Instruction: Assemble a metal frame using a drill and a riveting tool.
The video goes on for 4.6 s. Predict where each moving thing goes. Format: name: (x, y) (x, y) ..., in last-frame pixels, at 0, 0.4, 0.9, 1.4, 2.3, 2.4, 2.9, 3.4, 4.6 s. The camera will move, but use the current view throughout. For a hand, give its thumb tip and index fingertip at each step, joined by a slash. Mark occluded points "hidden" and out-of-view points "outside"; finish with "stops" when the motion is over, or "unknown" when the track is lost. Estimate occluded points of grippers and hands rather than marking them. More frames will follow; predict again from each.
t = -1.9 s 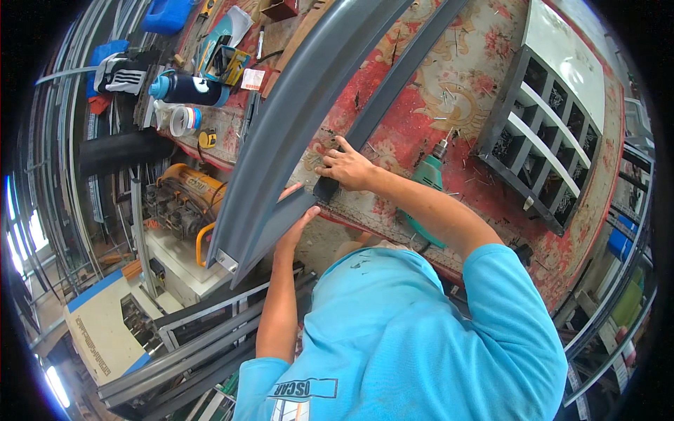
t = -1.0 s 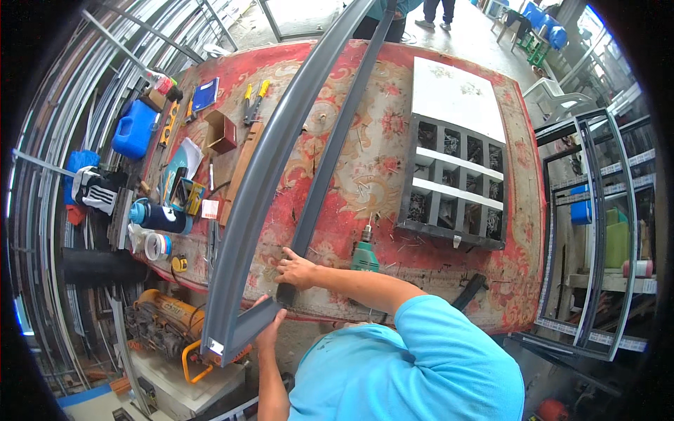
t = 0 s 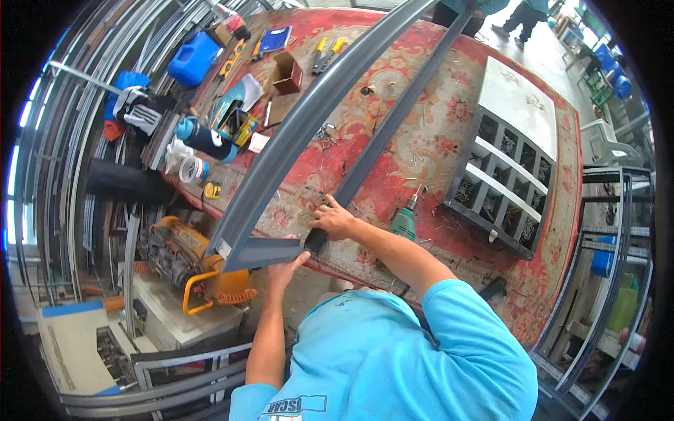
three-sided gray metal frame: (311, 111) (316, 121) (302, 130) (336, 102) (325, 92) (329, 87) (366, 65) (309, 69) (286, 106)
straight gray metal bar: (395, 118) (397, 117) (400, 125) (405, 121) (395, 139) stops
left hand: (308, 254)/(294, 238) (310, 252)/(295, 237) (305, 246)/(290, 232) (311, 253)/(299, 241) (312, 254)/(301, 242) (314, 252)/(303, 241) (317, 255)/(303, 244) (304, 256)/(295, 248) (278, 259)/(268, 254)
right hand: (329, 234)/(310, 226) (333, 235)/(312, 225) (344, 237)/(328, 231) (347, 242)/(329, 234) (317, 217)/(314, 197) (391, 123)/(371, 117) (402, 32)/(372, 38) (303, 55)/(306, 48) (314, 250)/(319, 248)

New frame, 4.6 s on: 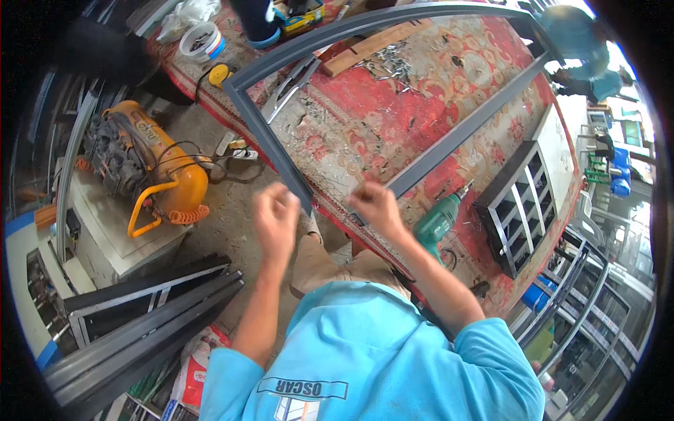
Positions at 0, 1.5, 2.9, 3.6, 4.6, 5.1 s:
straight gray metal bar: (472, 124) (452, 134) (439, 141) (437, 144) (434, 145) (439, 141)
green electric drill: (436, 221) (436, 221) (411, 226) (395, 221) (371, 232) (360, 242)
left hand: (299, 199)/(284, 188) (351, 212)/(343, 205) (345, 221)/(336, 215) (350, 217)/(341, 216) (351, 223)/(340, 212) (353, 215)/(349, 213)
right hand: (348, 200)/(352, 199) (371, 222)/(362, 213) (429, 254)/(431, 215) (413, 246)/(405, 200) (386, 255)/(377, 210) (375, 263)/(360, 222)

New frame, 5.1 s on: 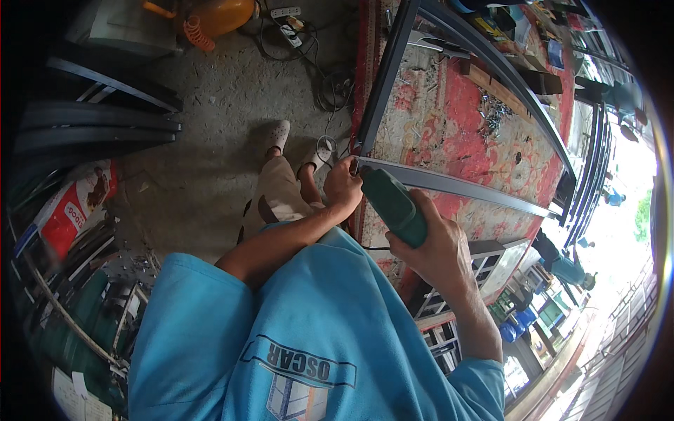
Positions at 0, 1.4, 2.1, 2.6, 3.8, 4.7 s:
green electric drill: (394, 206) (439, 255) (425, 256) (423, 252) (416, 241) (424, 258)
small metal corner bracket: (354, 166) (340, 170) (377, 201) stops
left hand: (360, 171)/(358, 167) (339, 177)/(338, 169) (376, 203)/(379, 198) stops
right hand: (397, 236)/(414, 192) (433, 284)/(455, 252) (418, 281)/(437, 255) (416, 273)/(435, 249) (416, 269)/(432, 235) (419, 281)/(439, 256)

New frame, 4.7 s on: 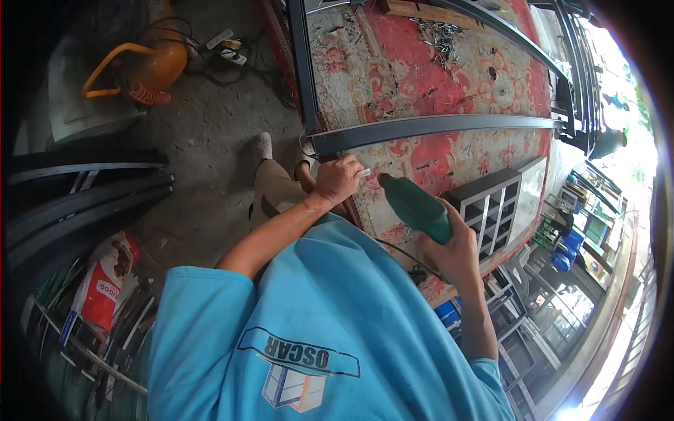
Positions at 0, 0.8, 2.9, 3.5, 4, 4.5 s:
green electric drill: (417, 208) (412, 195) (424, 190) stops
black hand rivet gun: hidden (416, 280) (316, 325) (464, 232) (449, 190) (457, 195)
small metal corner bracket: (363, 173) (293, 170) hidden hidden hidden hidden
left hand: (361, 171)/(360, 171) (306, 172)/(294, 181) (420, 61)/(416, 56) (490, 148)/(489, 149) (453, 100)/(447, 104) (461, 102)/(456, 106)
right hand: (421, 235)/(436, 202) (385, 215)/(412, 200) (317, 333)/(322, 332) (413, 247)/(430, 224) (403, 209)/(411, 184) (412, 219)/(419, 189)

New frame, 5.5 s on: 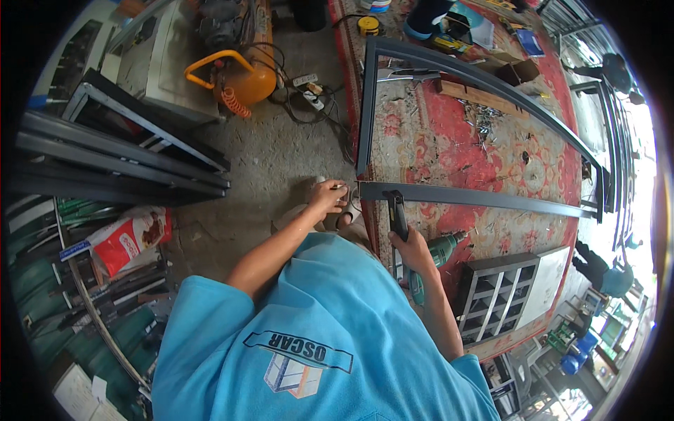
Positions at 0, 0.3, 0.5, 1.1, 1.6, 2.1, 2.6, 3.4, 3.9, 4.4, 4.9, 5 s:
straight gray metal bar: (487, 199) (487, 199) (487, 199) (482, 200) (487, 200) (490, 201) (490, 200) (477, 193) (502, 200) (497, 200) (496, 196) (494, 194)
black hand rivet gun: (398, 216) (397, 212) (396, 213) (396, 214) (396, 213) (389, 208) (384, 207) (361, 214) (367, 204) stops
small metal corner bracket: (343, 189) (351, 185) (352, 185) (355, 191) (358, 189) (360, 189) (362, 190) hidden hidden hidden hidden hidden
left hand: (344, 191)/(345, 188) (354, 188)/(348, 184) (357, 185)/(350, 183) (367, 200)/(362, 191) (368, 196)/(362, 189) (369, 197)/(365, 191) (371, 196)/(366, 190) (355, 192)/(359, 192) (353, 187)/(358, 184) (345, 187)/(351, 184) (352, 182)/(353, 182) (349, 181)/(351, 182)
right hand: (391, 234)/(399, 232) (392, 229)/(400, 229) (392, 230)/(400, 228) (391, 231)/(399, 228) (391, 231)/(400, 228) (383, 223)/(392, 224) (380, 222)/(392, 224) (368, 223)/(381, 229) (361, 221)/(372, 220) (368, 227)/(370, 221) (365, 224)/(372, 217) (362, 222)/(372, 214)

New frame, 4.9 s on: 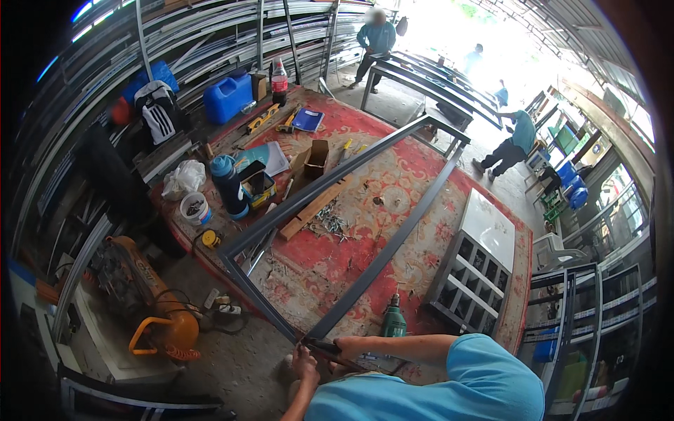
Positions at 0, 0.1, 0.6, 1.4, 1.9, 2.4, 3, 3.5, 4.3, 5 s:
straight gray metal bar: (394, 243) (391, 244) (392, 243) (392, 244) (396, 244) (393, 240) (381, 253) (382, 261) (378, 264) (374, 266)
green electric drill: (393, 323) (393, 323) (393, 323) (393, 323) (393, 323) (393, 323) (393, 323) (393, 323) (392, 329) (334, 341)
black hand rivet gun: (324, 348) (321, 349) (322, 351) (321, 347) (324, 349) (318, 343) (348, 332) (331, 269) stops
left hand: (302, 346)/(303, 344) (300, 347)/(301, 346) (296, 349)/(300, 344) (302, 346)/(303, 345) (300, 346)/(299, 342) (294, 342)/(298, 340) (310, 343)/(309, 340) (319, 348)/(308, 342) (319, 344)/(308, 344) (323, 342)/(312, 340)
right hand: (336, 360)/(337, 352) (332, 362)/(334, 350) (335, 361)/(337, 357) (328, 360)/(333, 349) (338, 356)/(337, 354) (325, 359)/(333, 347) (355, 341)/(357, 329) (337, 274)/(330, 263) (388, 349)/(409, 317) (358, 345)/(358, 321)

